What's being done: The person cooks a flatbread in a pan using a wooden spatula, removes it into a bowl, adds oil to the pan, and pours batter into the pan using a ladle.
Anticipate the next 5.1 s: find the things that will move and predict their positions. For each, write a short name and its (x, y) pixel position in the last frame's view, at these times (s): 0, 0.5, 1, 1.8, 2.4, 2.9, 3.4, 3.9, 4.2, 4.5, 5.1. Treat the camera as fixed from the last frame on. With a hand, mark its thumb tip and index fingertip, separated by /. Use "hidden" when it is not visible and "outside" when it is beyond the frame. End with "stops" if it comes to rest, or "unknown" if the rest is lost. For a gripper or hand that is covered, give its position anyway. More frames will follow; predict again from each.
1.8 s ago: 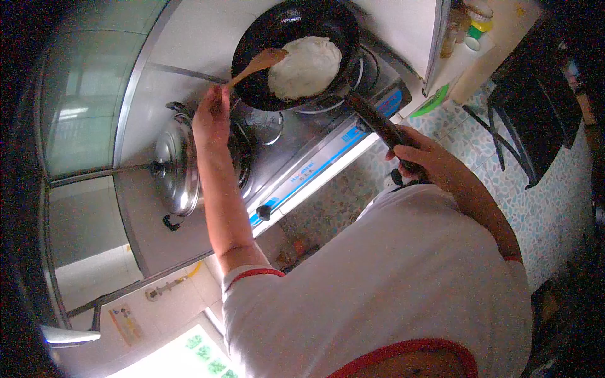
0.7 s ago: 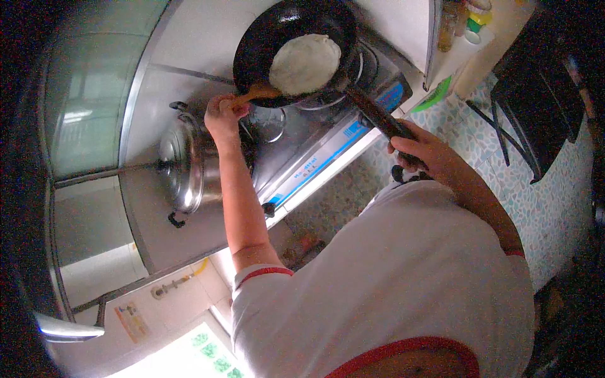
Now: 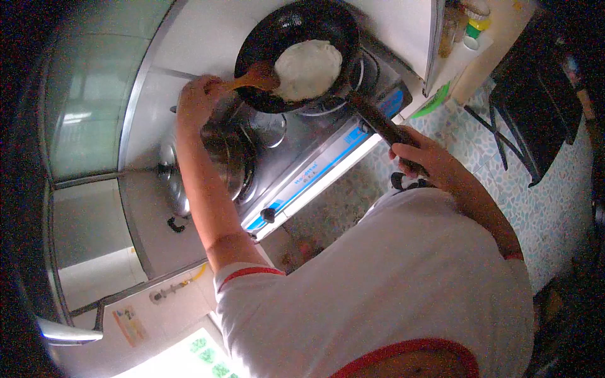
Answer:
wooden spatula: (246, 80) (278, 58) (274, 34) (280, 20) (269, 64) (304, 70) (284, 89) (266, 82) (264, 92) (271, 98) (268, 101)
left hand: (224, 86)/(220, 84) (254, 34)/(255, 35) (252, 22)/(252, 18) (254, 19)/(255, 15) (251, 77)/(247, 73) (280, 85)/(281, 80) (257, 96)/(262, 94) (243, 107)/(245, 111) (250, 122)/(262, 129) (270, 130)/(278, 127) (260, 132)/(273, 133)
right hand: (396, 148)/(391, 138) (394, 147)/(389, 134) (395, 146)/(389, 131) (395, 148)/(388, 135) (398, 135)/(388, 133) (398, 137)/(387, 136) (398, 136)/(388, 135) (396, 134)/(387, 135) (396, 134)/(385, 135) (396, 127)/(383, 145) (396, 129)/(385, 145)

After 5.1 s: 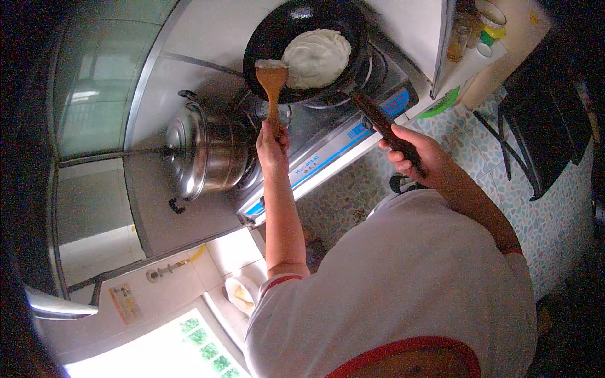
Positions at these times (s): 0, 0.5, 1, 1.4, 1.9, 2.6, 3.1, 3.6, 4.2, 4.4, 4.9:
wooden spatula: (273, 92) (274, 90) (278, 85) (281, 50) (313, 47) (299, 52) (272, 68) (272, 106) (256, 95) (253, 94) (236, 115)
left hand: (263, 121)/(276, 124) (266, 122)/(276, 124) (269, 119)/(264, 111) (271, 66)/(270, 64) (296, 66)/(296, 63) (288, 74)/(286, 72) (244, 97)/(255, 101) (266, 137)/(260, 129) (240, 126)/(237, 119) (243, 119)/(240, 113) (226, 152)/(235, 147)

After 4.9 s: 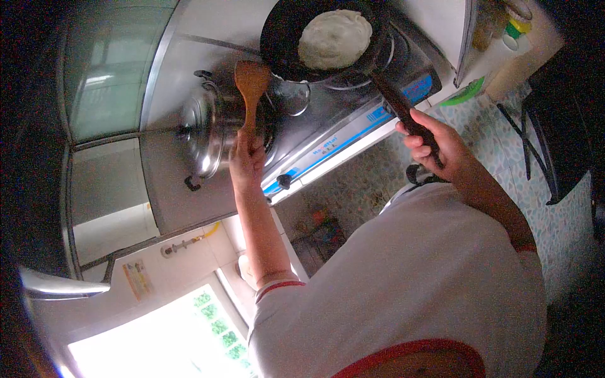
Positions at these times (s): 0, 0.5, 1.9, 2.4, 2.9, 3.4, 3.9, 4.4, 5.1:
wooden spatula: (251, 94) (251, 73) (267, 65) (277, 111) (301, 115) (255, 72) (293, 56) (283, 70) (312, 40)
left hand: (241, 132)/(251, 127) (246, 103)/(242, 92) (254, 98)/(251, 84) (275, 148)/(271, 131) (304, 153)/(299, 136) (242, 99)/(240, 93) (268, 89)/(277, 83) (286, 111)/(281, 100) (289, 57)/(291, 50)

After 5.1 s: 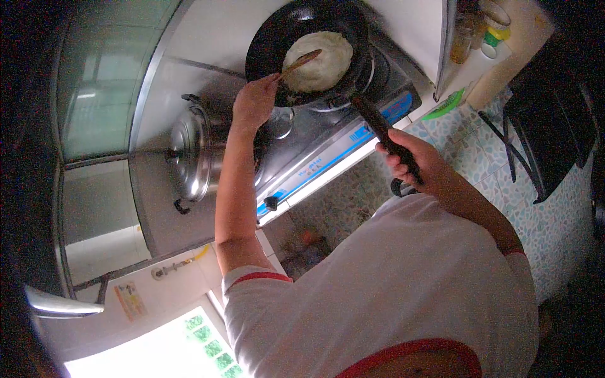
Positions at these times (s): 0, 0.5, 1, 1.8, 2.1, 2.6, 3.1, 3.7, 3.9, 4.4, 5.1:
wooden spatula: (296, 64) (325, 77) (276, 93) (263, 67) (296, 32) (316, 85) (317, 82) (295, 60) (304, 42) (272, 83) (269, 85)
pale round flatbread: (318, 61) (320, 58) (319, 62) (313, 50) (316, 49) (315, 49) (317, 55) (322, 59) (324, 60) (319, 61) (320, 57)
left hand: (273, 82)/(275, 75) (304, 90)/(308, 91) (258, 102)/(260, 100) (249, 80)/(251, 76) (287, 48)/(285, 47) (286, 96)/(293, 92) (300, 102)/(302, 98) (275, 76)/(276, 74) (295, 57)/(294, 56) (253, 92)/(255, 93) (255, 93)/(253, 91)

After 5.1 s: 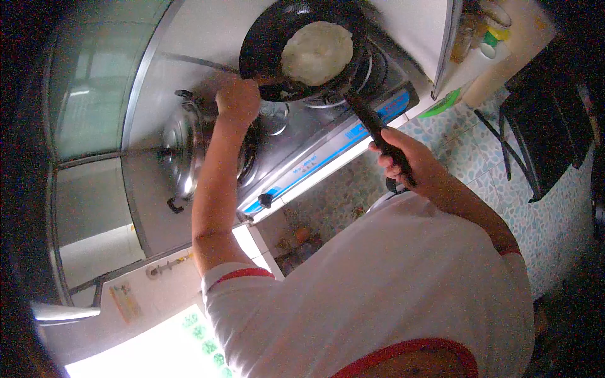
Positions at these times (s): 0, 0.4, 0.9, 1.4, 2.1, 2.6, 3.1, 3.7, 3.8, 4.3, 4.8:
wooden spatula: (265, 81) (292, 83) (284, 52) (261, 41) (290, 56) (294, 43) (293, 70) (305, 34) (314, 42) (275, 73) (279, 31)
pale round flatbread: (318, 53) (318, 49) (303, 27) (318, 49) (319, 50) (318, 53) (319, 67) (308, 40) (318, 45) (323, 61) (308, 46)
left hand: (250, 89)/(248, 87) (283, 101)/(284, 97) (286, 57)/(278, 57) (249, 66)/(245, 63) (268, 78)/(277, 71) (275, 60)/(281, 54) (270, 86)/(273, 81) (295, 50)/(293, 47) (297, 58)/(297, 54) (252, 79)/(253, 77) (265, 47)/(265, 46)

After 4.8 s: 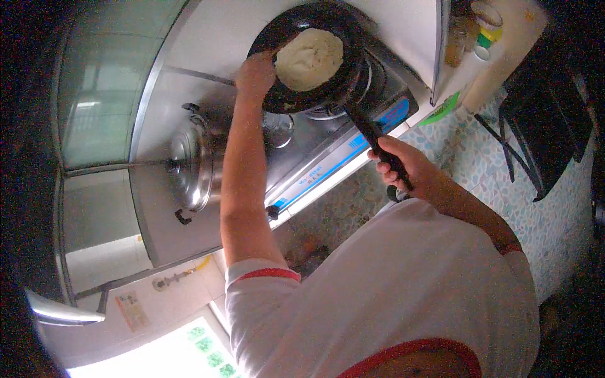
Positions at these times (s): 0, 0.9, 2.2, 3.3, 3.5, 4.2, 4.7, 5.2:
wooden spatula: (281, 45) (275, 59) (321, 79) (293, 89) (281, 58) (289, 89) (326, 61) (281, 63)
pale round flatbread: (309, 60) (316, 57) (325, 68) (322, 73) (318, 66) (319, 71) (327, 66) (317, 66)
left hand: (269, 61)/(269, 60) (261, 71)/(260, 70) (300, 89)/(301, 84) (269, 98)/(273, 96) (273, 72)/(272, 73) (266, 96)/(268, 93) (302, 75)/(303, 74) (266, 81)/(268, 77)

